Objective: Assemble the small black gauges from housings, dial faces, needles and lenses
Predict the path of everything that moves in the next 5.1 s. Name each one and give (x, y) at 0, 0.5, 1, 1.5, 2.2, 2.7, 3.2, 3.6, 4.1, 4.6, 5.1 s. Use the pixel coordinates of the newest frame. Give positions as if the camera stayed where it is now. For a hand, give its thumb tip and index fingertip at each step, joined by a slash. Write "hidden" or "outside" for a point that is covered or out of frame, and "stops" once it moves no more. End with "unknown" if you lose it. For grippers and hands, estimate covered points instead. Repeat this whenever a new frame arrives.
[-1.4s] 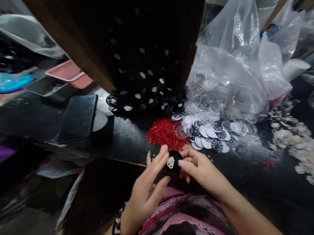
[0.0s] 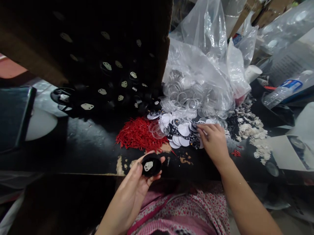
round black gauge housing: (151, 165) (148, 159) (152, 162) (160, 160) (155, 171) (148, 161) (147, 166) (157, 158) (159, 162) (157, 165) (159, 160)
black printed dial face: (202, 131) (167, 154) (185, 143) (162, 161) (155, 172) (149, 161) (148, 167) (158, 159) stops
small red needle: hidden hidden hidden hidden hidden (164, 155) (164, 157) (160, 162) (160, 169) (160, 165) (159, 162)
left hand: (140, 161)/(152, 154) (135, 156)/(151, 149) (141, 159)/(154, 152) (155, 162)/(158, 151) (156, 174)/(157, 162) (149, 162)/(152, 155) (144, 168)/(145, 155) (160, 161)/(161, 150) (160, 170)/(160, 157) (157, 173)/(158, 156) (159, 167)/(161, 151)
right hand: (198, 129)/(196, 126) (178, 156)/(171, 152) (188, 144)/(189, 149) (169, 158)/(173, 166) (178, 165)/(174, 164) (167, 155)/(167, 157) (166, 160)/(168, 165) (165, 162)/(164, 167) (166, 167)/(165, 175) (165, 168)/(166, 178) (168, 163)/(161, 162)

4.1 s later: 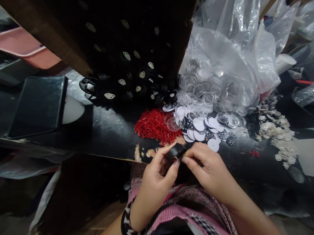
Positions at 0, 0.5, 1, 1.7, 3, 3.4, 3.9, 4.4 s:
round black gauge housing: (176, 153) (174, 155) (175, 150) (161, 146) (88, 178) hidden hidden hidden
black printed dial face: (175, 150) (176, 151) (176, 151) (161, 146) hidden hidden hidden hidden
small red needle: (178, 159) (177, 155) (177, 152) (162, 147) hidden hidden hidden hidden
left hand: (177, 160)/(178, 148) (174, 162)/(175, 147) (177, 157)/(177, 142) (152, 146)/(160, 139) (90, 178)/(89, 166) (164, 141)/(151, 113) (122, 66)/(117, 54) (126, 67)/(114, 53)
right hand: (184, 158)/(183, 165) (183, 158)/(184, 168) (185, 154)/(178, 152) (175, 120)/(169, 114) (175, 132)/(172, 120) (192, 122)/(188, 112) (196, 136)/(194, 121) (202, 149)/(199, 137)

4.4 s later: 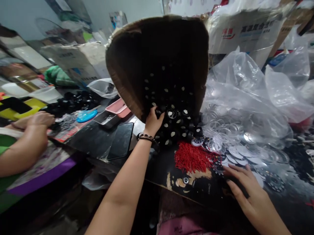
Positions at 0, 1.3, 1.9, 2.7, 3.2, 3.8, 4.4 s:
round black gauge housing: (159, 113) (190, 181) (202, 181) (200, 182) (208, 183) (211, 195) (193, 177)
black printed dial face: hidden hidden (235, 180) (215, 176) (211, 184) (211, 197) (193, 177)
left hand: (164, 113)/(158, 106) (188, 179)/(190, 171) (196, 176)/(202, 173) (191, 172)/(198, 172) (204, 183)/(205, 173) (212, 200)/(212, 187) (196, 176)/(196, 172)
right hand: (231, 183)/(225, 170) (241, 184)/(235, 173) (246, 177)/(243, 175) (219, 175)/(215, 165) (218, 180)/(216, 180) (219, 197)/(216, 189) (214, 169)/(215, 171)

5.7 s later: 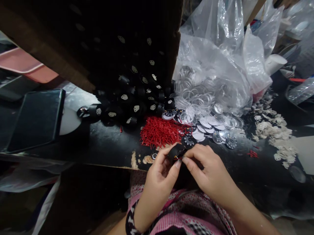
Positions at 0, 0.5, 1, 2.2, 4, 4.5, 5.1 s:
round black gauge housing: (177, 153) (176, 158) (176, 154) (184, 157) hidden hidden hidden
round black gauge housing: hidden hidden hidden hidden (137, 142) (176, 154) (180, 152)
black printed dial face: hidden hidden hidden hidden (219, 125) (196, 141) (182, 154)
left hand: (181, 159)/(179, 149) (177, 163)/(177, 150) (174, 157)/(175, 147) (187, 157)/(187, 145) (142, 144)/(137, 133) (163, 146)/(174, 144) (174, 152)/(178, 145)
right hand: (186, 158)/(185, 165) (183, 162)/(191, 174) (183, 154)/(182, 158) (190, 142)/(189, 148) (215, 125)/(213, 120) (199, 142)/(199, 135) (188, 148)/(188, 147)

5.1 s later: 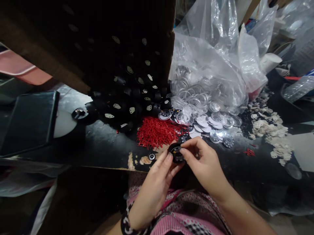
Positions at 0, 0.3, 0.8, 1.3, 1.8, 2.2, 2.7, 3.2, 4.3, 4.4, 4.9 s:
round black gauge housing: (176, 153) (176, 155) (157, 156) (159, 148) (165, 148) (167, 149) (170, 153) (170, 152) (176, 157) (175, 156) hidden
black printed dial face: (178, 155) (176, 156) (157, 156) (159, 149) (166, 149) (169, 151) (170, 152) (171, 153) hidden hidden hidden
small red needle: hidden hidden (177, 142) (171, 144) (167, 152) (171, 155) hidden hidden hidden hidden hidden
left hand: (170, 153)/(174, 145) (174, 160)/(175, 146) (158, 158)/(158, 149) (158, 149)/(158, 141) (163, 151)/(161, 139) (170, 156)/(168, 146) (170, 158)/(171, 148) (168, 153)/(170, 147) (181, 159)/(182, 147) (181, 156)/(183, 145) (105, 183)/(99, 167)
right hand: (184, 149)/(183, 147) (180, 153)/(184, 152) (178, 145)/(178, 147) (173, 147)/(174, 148) (173, 153)/(171, 157) (176, 155)/(176, 160) (176, 159)/(181, 168) (177, 153)/(176, 157) (180, 140)/(182, 154) (180, 139)/(182, 154) (167, 154)/(168, 164)

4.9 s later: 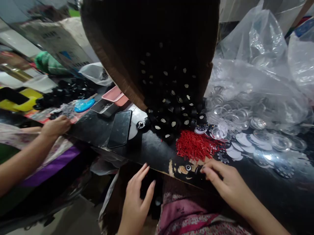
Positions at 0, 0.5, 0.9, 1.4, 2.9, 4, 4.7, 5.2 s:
round black gauge housing: hidden (180, 152) (203, 165) (202, 166) (210, 178) (196, 161) (202, 165) (222, 201)
black printed dial face: hidden hidden hidden (263, 136) hidden (196, 161) (203, 165) (207, 166)
small red needle: hidden hidden hidden hidden hidden (208, 163) (212, 171) (253, 170)
left hand: (154, 180)/(151, 166) (186, 157)/(180, 139) (202, 166)/(202, 161) (193, 159)/(202, 157) (204, 183)/(210, 169) (197, 163)/(198, 156) (201, 167)/(197, 153) (219, 189)/(217, 170)
right hand: (207, 167)/(207, 177) (208, 168)/(204, 170) (234, 151)/(233, 148) (260, 140)/(252, 134) (224, 180)/(215, 169) (211, 165)/(212, 165) (221, 172)/(221, 176) (253, 170)/(250, 173)

